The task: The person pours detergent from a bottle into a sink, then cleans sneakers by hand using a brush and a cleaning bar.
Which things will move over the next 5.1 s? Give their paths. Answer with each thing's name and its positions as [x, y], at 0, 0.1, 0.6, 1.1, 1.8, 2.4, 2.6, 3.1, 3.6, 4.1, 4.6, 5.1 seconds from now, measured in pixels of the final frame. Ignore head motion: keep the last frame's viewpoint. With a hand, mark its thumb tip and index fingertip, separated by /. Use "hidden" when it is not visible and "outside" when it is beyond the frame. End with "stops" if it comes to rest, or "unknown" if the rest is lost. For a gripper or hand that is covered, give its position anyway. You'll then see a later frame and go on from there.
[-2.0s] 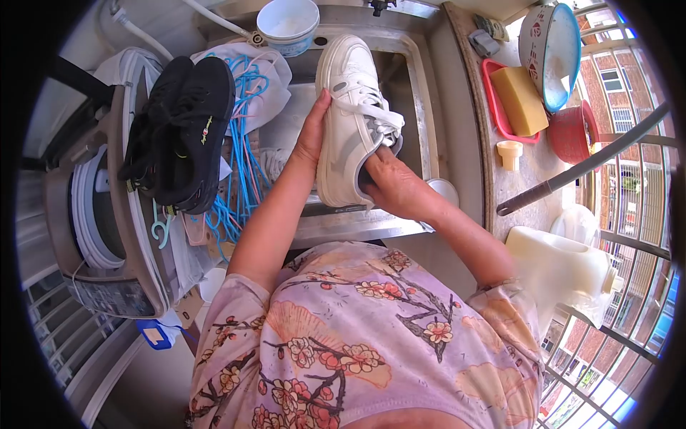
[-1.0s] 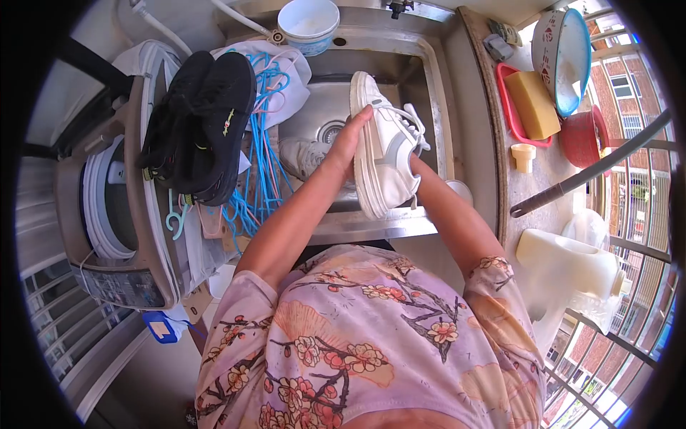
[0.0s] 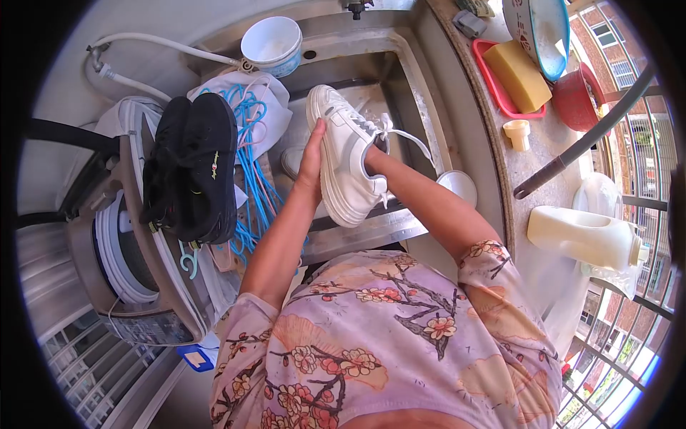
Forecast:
white sneaker with grey trim: [345, 156] [329, 152] [338, 158] [348, 156] [343, 129] [351, 133] [348, 134] [331, 126] [338, 126] [348, 121] [336, 130] [346, 157]
cream scrub brush: hidden hidden hidden hidden hidden hidden hidden [366, 173] [381, 171] [396, 170] [411, 169] [374, 142]
left hand: [319, 118]/[346, 118] [297, 117]/[327, 112] [313, 121]/[336, 121] [328, 119]/[348, 119] [317, 103]/[343, 96] [326, 109]/[345, 101] [319, 116]/[345, 104] [302, 102]/[332, 93] [326, 102]/[339, 101] [332, 94]/[354, 98] [315, 106]/[338, 102] [327, 124]/[348, 127]
right hand: [327, 131]/[320, 127] [328, 164]/[317, 139] [332, 151]/[326, 126] [339, 153]/[332, 139] [344, 152]/[335, 131] [343, 140]/[340, 124] [375, 175]/[364, 165] [373, 178]/[350, 154] [373, 178]/[361, 160] [381, 185]/[368, 168] [432, 191]/[418, 166] [368, 163]/[383, 131]

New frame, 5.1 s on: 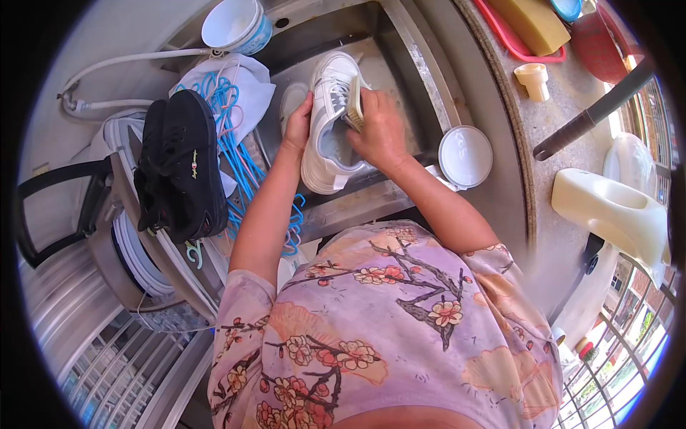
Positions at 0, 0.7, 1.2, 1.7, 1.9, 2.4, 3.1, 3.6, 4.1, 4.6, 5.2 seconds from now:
white sneaker with grey trim: [333, 123] [343, 112] [335, 123] [331, 124] [329, 122] [330, 120] [330, 118] [332, 102] [333, 84] [341, 79] [341, 102]
cream scrub brush: [354, 105] [368, 90] [351, 119] [351, 123] [345, 126] [362, 126] [365, 126] [353, 125] [374, 111] [319, 108] [358, 55]
left hand: [306, 92]/[331, 91] [347, 128]/[349, 107] [339, 139]/[329, 126] [337, 136]/[336, 132] [326, 136]/[326, 132] [351, 137]/[344, 135] [337, 133]/[335, 129] [311, 113]/[327, 101] [304, 94]/[324, 82] [297, 105]/[328, 89] [299, 106]/[337, 93]
right hand: [351, 129]/[362, 91] [360, 103]/[371, 94] [349, 131]/[357, 117] [351, 134]/[359, 125] [346, 138]/[353, 127] [356, 136]/[366, 128] [360, 134]/[369, 127] [346, 144]/[360, 132] [369, 124]/[380, 98] [324, 134]/[311, 108] [351, 77]/[346, 56]

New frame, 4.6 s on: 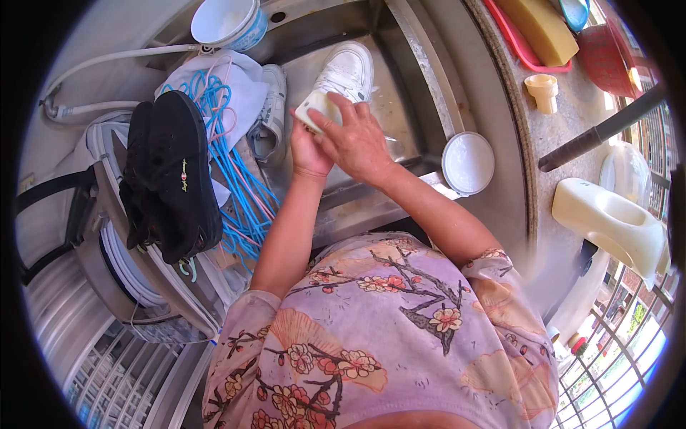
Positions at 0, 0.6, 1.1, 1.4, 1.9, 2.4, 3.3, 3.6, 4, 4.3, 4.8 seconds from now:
white sneaker with grey trim: [345, 82] [345, 107] [341, 106] [332, 105] [328, 105] [301, 113] [288, 99] [284, 95] [268, 85] [268, 80] [273, 77]
cream scrub brush: [324, 114] [366, 57] [367, 47] [330, 80] [344, 50] [359, 31] outside outside stops
clear plastic spoon: hidden hidden hidden hidden hidden hidden hidden hidden [235, 15] [241, 7] [293, 49]
left hand: [296, 108]/[330, 91] [299, 110]/[340, 96] [292, 113]/[338, 97] [284, 116]/[324, 97] [284, 120]/[323, 103] [257, 139]/[290, 113] unknown
right hand: [326, 141]/[313, 113] [355, 79]/[351, 57] [364, 65]/[358, 45] [335, 104]/[325, 81] [351, 72]/[345, 54] [373, 29]/[367, 31] outside [234, 7]/[229, 6] outside outside [311, 33]/[302, 33]

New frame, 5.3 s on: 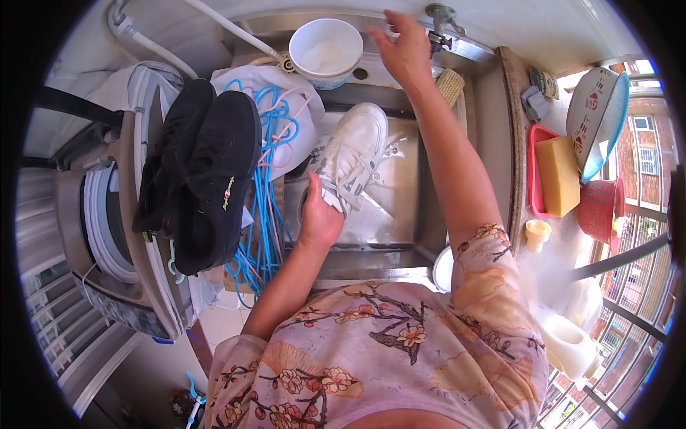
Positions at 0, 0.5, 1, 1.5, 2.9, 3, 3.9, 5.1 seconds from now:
white sneaker with grey trim: [352, 157] [354, 168] [354, 176] [354, 183] [381, 193] [390, 177] [397, 188] [394, 168]
cream scrub brush: [448, 88] [449, 87] [401, 166] [404, 163] [446, 170] [408, 192] [374, 235] [382, 231]
clear plastic spoon: [346, 87] [321, 56] [321, 56] hidden hidden hidden hidden hidden
right hand: [373, 29]/[388, 16] [440, 88]/[462, 94] [398, 176]/[402, 158] [400, 175]/[409, 152] [397, 152]/[423, 131] [366, 185]/[390, 156] [342, 241]/[359, 203] [347, 237]/[368, 200]

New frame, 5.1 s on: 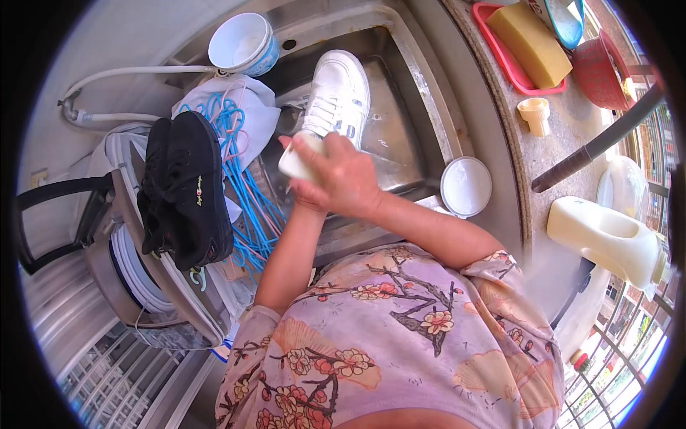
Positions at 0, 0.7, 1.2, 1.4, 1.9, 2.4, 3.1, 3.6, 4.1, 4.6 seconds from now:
white sneaker with grey trim: [337, 105] [334, 108] [343, 113] [340, 126] [343, 100] [345, 95] [347, 103] [344, 128] [345, 130] [355, 113]
cream scrub brush: [304, 159] [368, 153] [327, 148] [363, 90] [332, 110] [335, 107] [316, 143] [363, 80] [368, 78] [314, 156]
left hand: [281, 142]/[329, 121] [298, 135]/[327, 112] [310, 150]/[335, 131] [304, 144]/[339, 122] [295, 139]/[338, 118] [287, 135]/[335, 109] [283, 147]/[325, 123] [292, 140]/[344, 120] [285, 143]/[340, 122] [281, 152]/[328, 127]
right hand: [301, 185]/[303, 141] [369, 132]/[361, 130] [331, 154]/[329, 118] [350, 104]/[359, 79] [323, 132]/[324, 100] [326, 128]/[328, 100] [317, 152]/[316, 119] [346, 93]/[355, 70] [353, 92]/[365, 67] [332, 130]/[338, 103]

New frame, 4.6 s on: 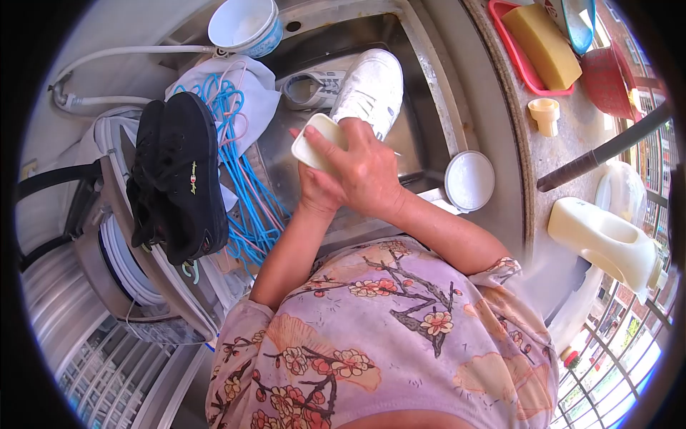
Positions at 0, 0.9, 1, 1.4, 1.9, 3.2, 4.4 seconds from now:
white sneaker with grey trim: [367, 99] [358, 131] [359, 129] [362, 115] [359, 113] [363, 106] [379, 109]
cream scrub brush: [320, 143] [381, 71] [376, 75] [355, 105] [408, 155] [342, 141] [348, 129]
left hand: [284, 137]/[336, 112] [286, 140]/[354, 120] [287, 140]/[354, 120] [290, 141]/[350, 117] [329, 147]/[347, 119] [338, 149]/[346, 129] [344, 157]/[342, 138]
right hand: [341, 116]/[349, 87] [366, 84]/[376, 61] [362, 91]/[372, 65] [344, 126]/[349, 98] [414, 134]/[399, 125] [340, 160]/[344, 124] [346, 152]/[345, 121]

